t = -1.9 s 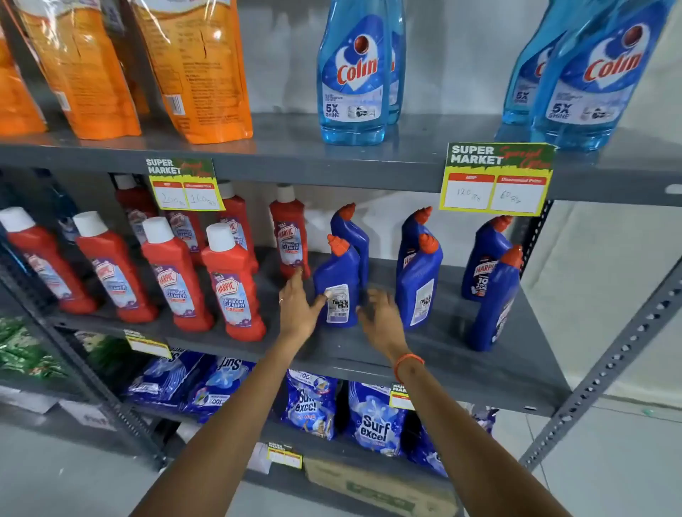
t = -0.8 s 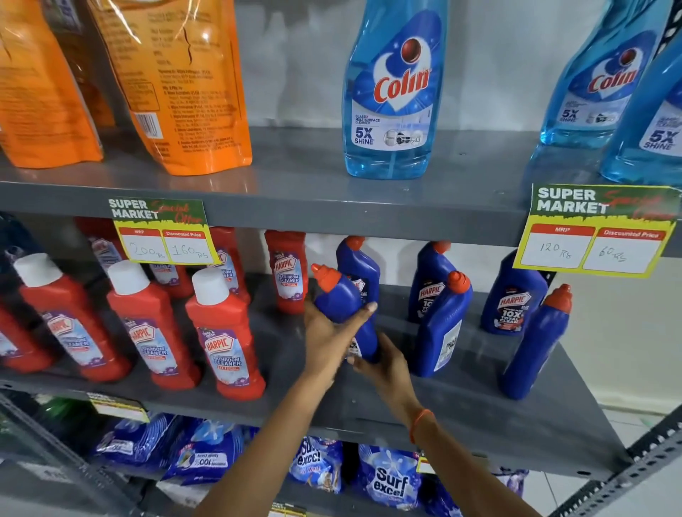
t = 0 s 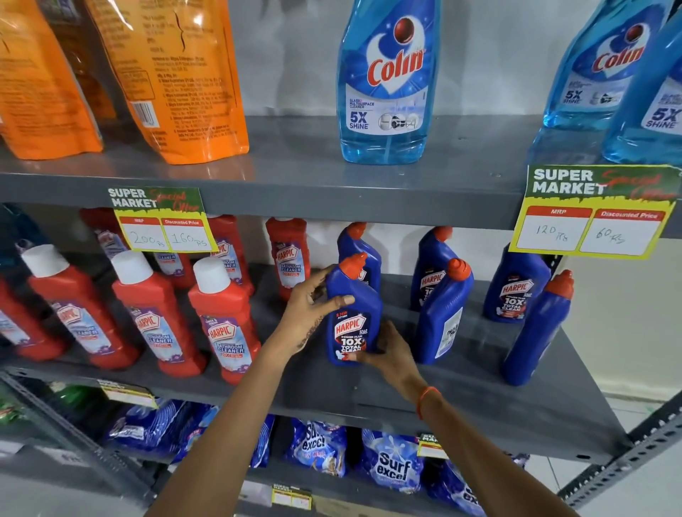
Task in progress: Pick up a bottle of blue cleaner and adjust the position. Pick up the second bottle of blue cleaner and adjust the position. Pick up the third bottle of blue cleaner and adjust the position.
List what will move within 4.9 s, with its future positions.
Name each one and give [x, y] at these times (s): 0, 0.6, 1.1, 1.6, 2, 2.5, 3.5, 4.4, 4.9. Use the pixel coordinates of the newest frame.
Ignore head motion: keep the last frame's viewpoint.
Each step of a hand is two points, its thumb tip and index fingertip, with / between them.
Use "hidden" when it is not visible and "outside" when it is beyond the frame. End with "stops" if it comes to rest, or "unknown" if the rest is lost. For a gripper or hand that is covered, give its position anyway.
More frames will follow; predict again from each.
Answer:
blue Harpic bottle with red cap: [442, 313] [442, 313] [444, 308] [446, 310] [455, 302] [448, 305] [443, 308] stops
blue Harpic bottle with red cap: [537, 329] [537, 329] [537, 329] [537, 329] [537, 329] [537, 329] [537, 329] [540, 323] [558, 322]
left hand: [351, 299]/[346, 271] [351, 310]/[315, 271] [448, 334]/[424, 306] [447, 313]/[426, 314] [478, 301]/[440, 280] [453, 305]/[444, 291] [442, 312]/[417, 278] [561, 348]/[536, 298] [554, 323]/[554, 291]
right hand: [348, 359]/[368, 333] [354, 347]/[374, 321] [452, 338]/[466, 320] [445, 354]/[452, 331] [446, 338]/[454, 324] [445, 355]/[461, 325] [455, 343]/[469, 326] [505, 362]/[534, 348] [543, 354]/[554, 333]

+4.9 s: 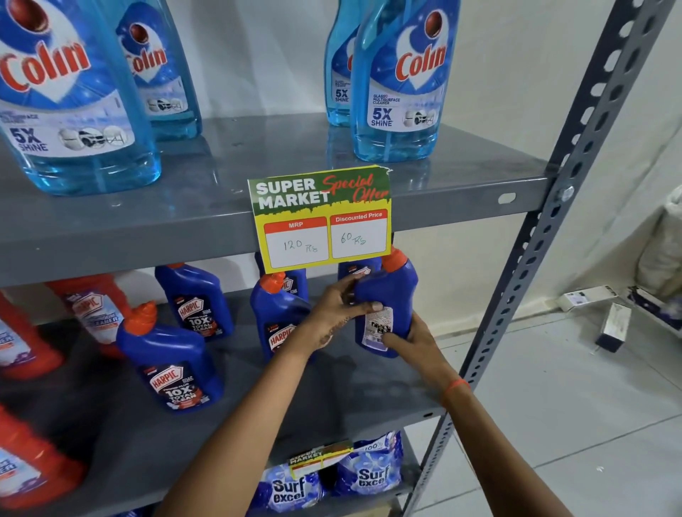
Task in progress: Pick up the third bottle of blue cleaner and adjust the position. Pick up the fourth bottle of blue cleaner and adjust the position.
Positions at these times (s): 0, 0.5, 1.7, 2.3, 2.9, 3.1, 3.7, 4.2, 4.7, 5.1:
blue Harpic bottle with red cap: [281, 318] [281, 318] [281, 318] [281, 318] [281, 318] [281, 318] [285, 321] [300, 360] [300, 369] [300, 370]
blue Harpic bottle with red cap: [386, 305] [386, 294] [376, 307] [394, 337] [399, 346] [401, 351] stops
left hand: [379, 308]/[375, 278] [391, 300]/[372, 291] [380, 321]/[367, 303] [384, 387]/[368, 371] [392, 399]/[376, 383] [379, 391]/[367, 372] [287, 363]/[267, 336] [292, 405]/[281, 379] [293, 415]/[280, 386] [294, 422]/[271, 377]
right hand: [381, 337]/[388, 313] [366, 345]/[404, 300] [394, 334]/[388, 310] [408, 374]/[403, 357] [412, 382]/[411, 364] [412, 390]/[423, 365] [295, 359]/[309, 329] [312, 413]/[319, 377] [312, 425]/[318, 382] [324, 401]/[324, 371]

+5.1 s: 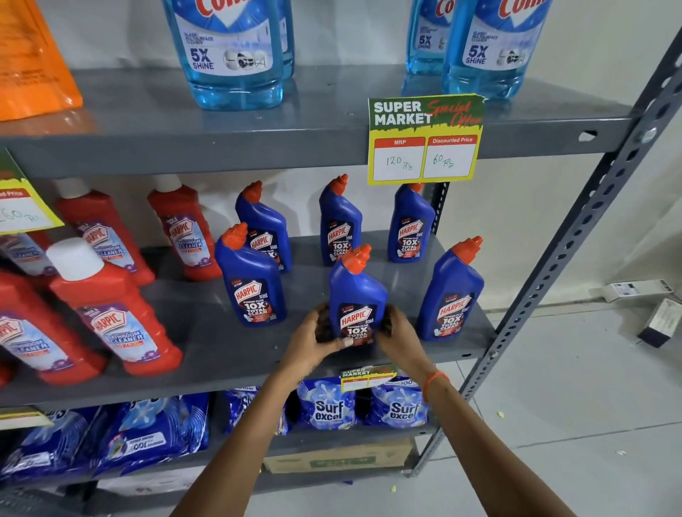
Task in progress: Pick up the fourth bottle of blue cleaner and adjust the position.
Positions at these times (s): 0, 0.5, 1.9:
blue Harpic bottle with red cap: [250, 278] [252, 277] [258, 302]
left hand: [352, 339]/[331, 304] [269, 278]/[222, 256] [250, 343]/[245, 329]
right hand: [376, 328]/[377, 304] [305, 286]/[298, 264] [263, 355]/[278, 328]

